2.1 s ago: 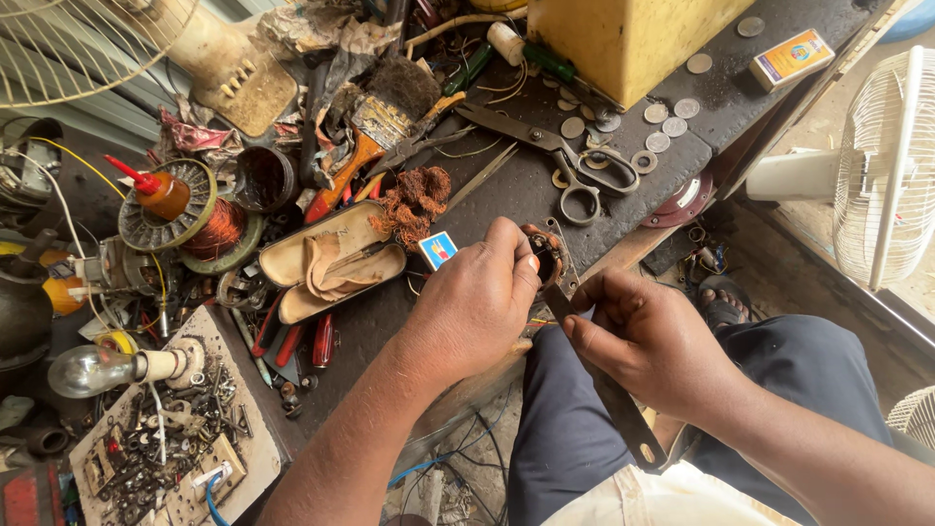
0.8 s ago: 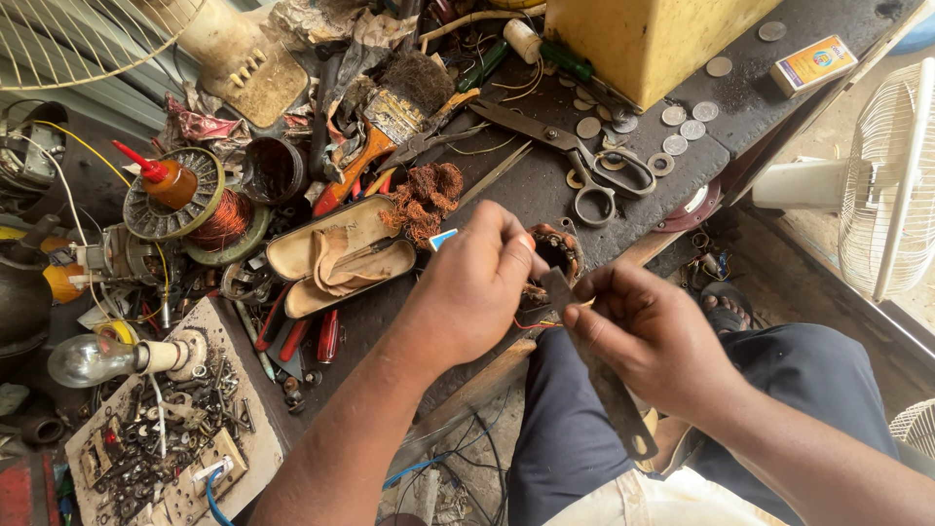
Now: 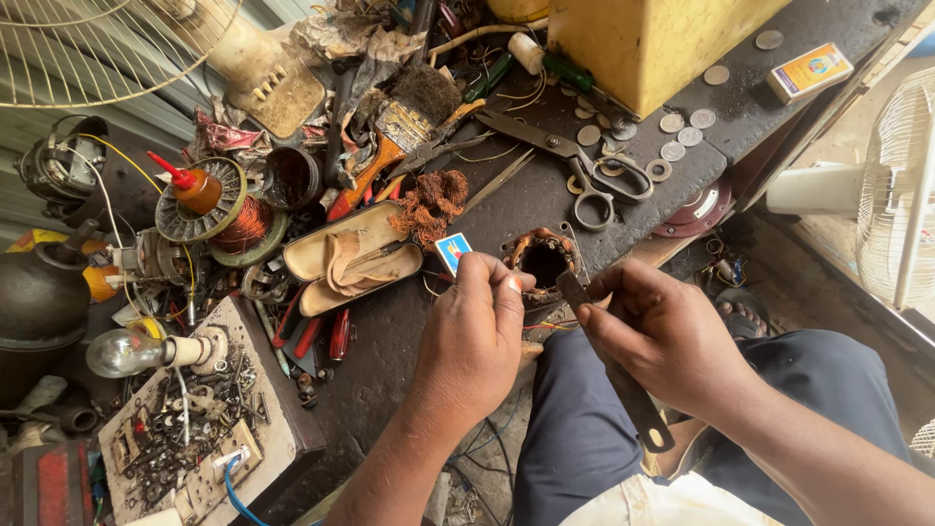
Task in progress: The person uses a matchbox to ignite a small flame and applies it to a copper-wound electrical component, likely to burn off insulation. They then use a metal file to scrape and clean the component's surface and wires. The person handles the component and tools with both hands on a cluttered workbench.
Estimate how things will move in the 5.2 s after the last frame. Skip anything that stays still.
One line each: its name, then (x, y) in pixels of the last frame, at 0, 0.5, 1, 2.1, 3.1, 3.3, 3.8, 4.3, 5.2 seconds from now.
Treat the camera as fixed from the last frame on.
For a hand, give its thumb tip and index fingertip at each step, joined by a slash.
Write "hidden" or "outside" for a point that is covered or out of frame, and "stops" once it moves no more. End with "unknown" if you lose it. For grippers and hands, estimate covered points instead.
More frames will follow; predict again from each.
flat dark metal file blade: (617, 367) (598, 370) (592, 370) (629, 260) (624, 247) (636, 251) (602, 278) (622, 247) (611, 280)
left hand: (516, 277)/(505, 277) (528, 286)/(516, 285) (523, 295)/(521, 297) (483, 316)/(492, 326) (512, 363)/(525, 371) (507, 368)/(521, 375) (503, 367)/(516, 373) (523, 383)/(537, 388) (509, 374)/(519, 381)
right hand: (583, 314)/(588, 310) (571, 315)/(580, 304) (570, 319)/(578, 308) (641, 269)/(634, 245) (592, 286)/(549, 268) (602, 286)/(564, 279) (624, 298)/(602, 261) (593, 302)/(568, 270) (637, 299)/(613, 276)

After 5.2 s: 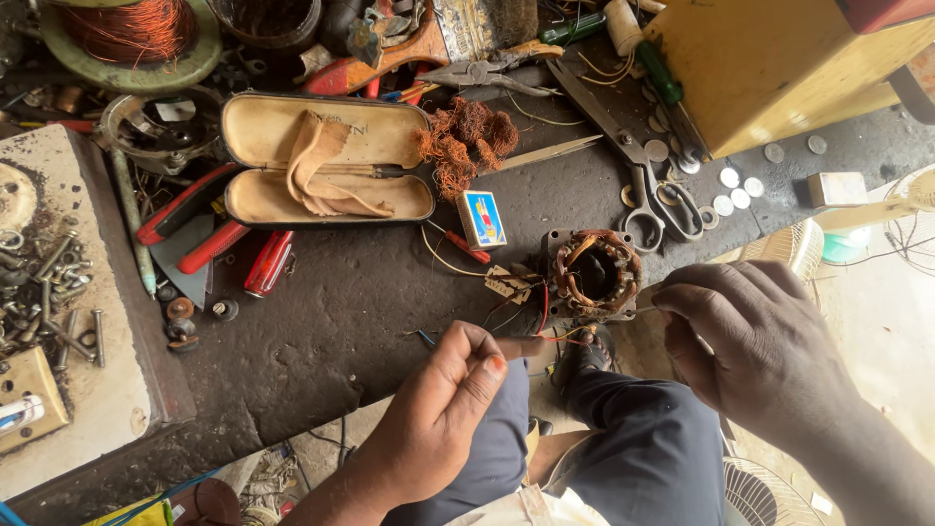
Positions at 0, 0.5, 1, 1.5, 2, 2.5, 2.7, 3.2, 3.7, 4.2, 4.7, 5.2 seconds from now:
flat dark metal file blade: (650, 298) (694, 313) (748, 331) (740, 332) (732, 325) (729, 336) (730, 338) (728, 335) (648, 223) (580, 126) stops
copper-wound motor stator: (593, 275) (593, 275) (593, 275) (593, 275) (593, 275) (593, 275) (593, 275) (593, 275) (593, 275) (593, 275) (606, 301) (541, 430)
left hand: (496, 363)/(497, 372) (477, 345)/(485, 356) (471, 376)/(474, 383) (470, 375)/(473, 384) (470, 375)/(471, 385) (468, 376)/(467, 384) (467, 377)/(466, 382) (468, 376)/(472, 379) (475, 363)/(473, 373) (455, 415)/(458, 423) (385, 487)/(393, 489) outside
right hand: (667, 327)/(662, 296) (668, 336)/(678, 310) (657, 353)/(666, 319) (648, 362)/(647, 328) (647, 362)/(636, 318) (651, 366)/(637, 324) (653, 369)/(639, 328) (659, 366)/(639, 327) (704, 267)/(697, 246) (673, 357)/(706, 277) (593, 346)/(617, 211) (551, 464)/(553, 333)

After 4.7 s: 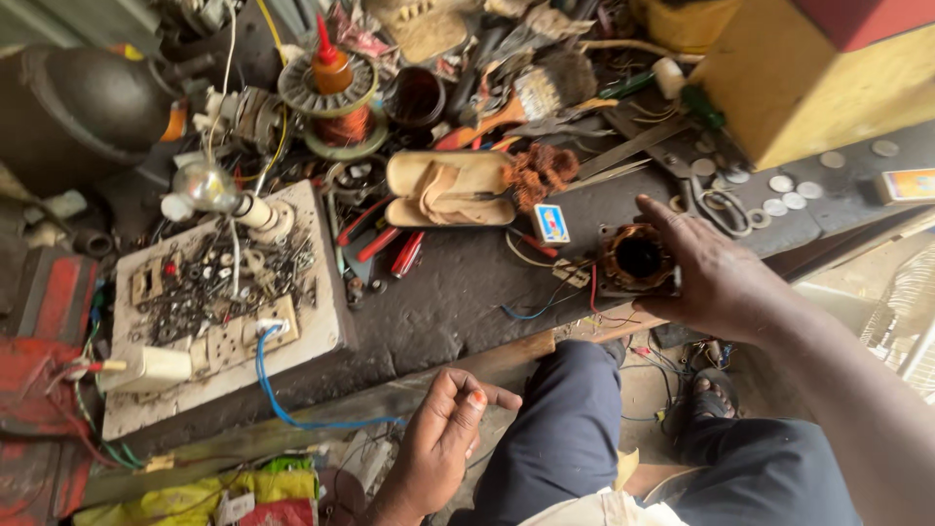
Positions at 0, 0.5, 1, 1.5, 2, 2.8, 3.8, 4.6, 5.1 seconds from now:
copper-wound motor stator: (638, 259) (574, 326) (545, 303) (541, 287) (556, 288) stops
left hand: (475, 393)/(481, 399) (456, 416)/(465, 419) (446, 387)/(455, 391) (533, 347)/(525, 341) (585, 375)/(580, 355) (577, 367)/(577, 346) (560, 318)/(550, 313) (558, 317)/(549, 310) (557, 314)/(551, 306)
right hand: (641, 305)/(643, 192) (594, 373)/(576, 259) (567, 340)/(536, 247) (571, 332)/(543, 222) (614, 420)/(619, 377) (602, 373)/(608, 357) (589, 382)/(589, 335) (586, 370)/(583, 329) (602, 356)/(610, 324)

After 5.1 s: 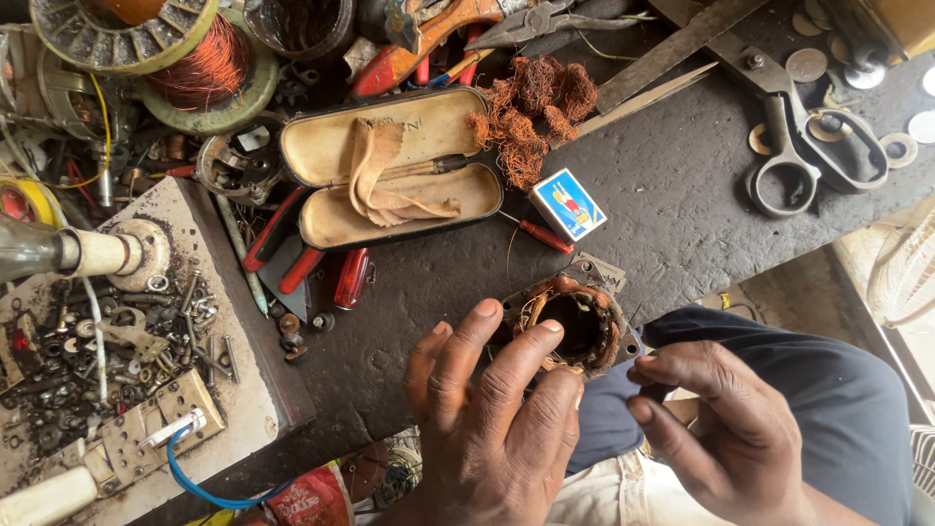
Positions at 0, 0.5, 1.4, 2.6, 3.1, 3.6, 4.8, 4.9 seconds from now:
copper-wound motor stator: (570, 327) (565, 328) (562, 325) (560, 314) (566, 311) (569, 309) (577, 305) (580, 303)
left hand: (574, 389)/(565, 379) (570, 386)/(569, 366) (560, 381)/(559, 360) (560, 381)/(550, 353) (551, 377)/(551, 347) (550, 374)/(553, 342) (539, 372)/(552, 351) (539, 370)/(552, 352)
right hand: (637, 408)/(649, 367) (621, 388)/(629, 366) (611, 383)/(613, 358) (583, 387)/(597, 357) (589, 379)/(598, 358) (593, 383)/(591, 358) (602, 385)/(600, 358) (604, 382)/(612, 356)

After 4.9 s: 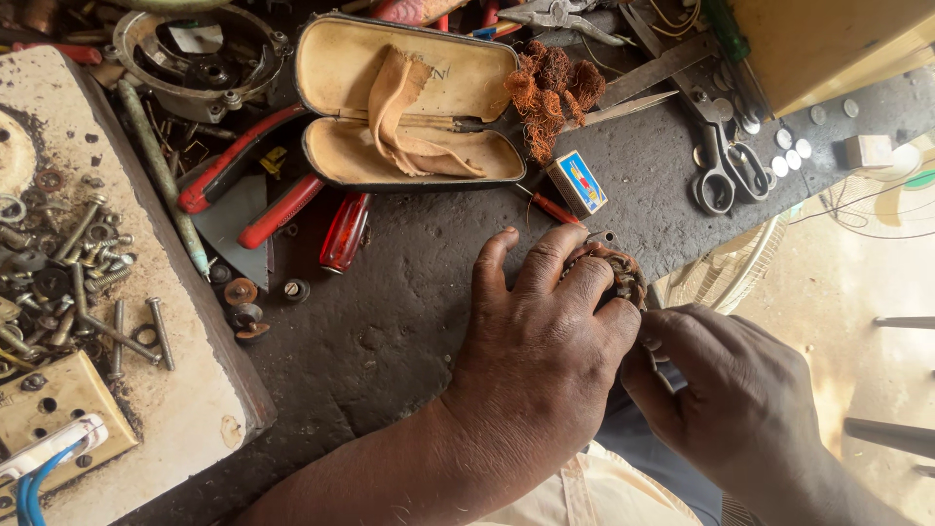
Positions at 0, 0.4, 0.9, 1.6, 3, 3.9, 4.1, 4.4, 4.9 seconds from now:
left hand: (608, 341)/(612, 324) (607, 337)/(608, 324) (613, 342)/(608, 343) (618, 347)/(609, 345) (619, 341)/(610, 349) (620, 339)/(613, 346) stops
right hand: (626, 357)/(640, 331) (632, 350)/(645, 317) (631, 325)/(649, 329) (666, 349)/(674, 328) (662, 347)/(646, 322) (640, 347)/(652, 327) (633, 345)/(658, 328) (654, 343)/(666, 321) (664, 322)/(661, 328)

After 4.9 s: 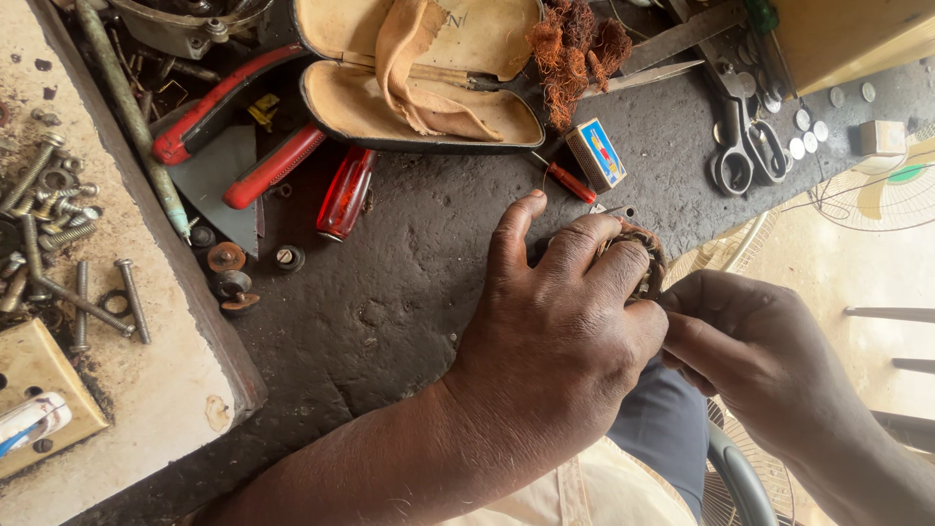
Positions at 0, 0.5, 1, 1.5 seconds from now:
right hand: (661, 319)/(656, 325) (654, 350)/(657, 331) (654, 351)/(654, 340) (652, 339)/(664, 328)

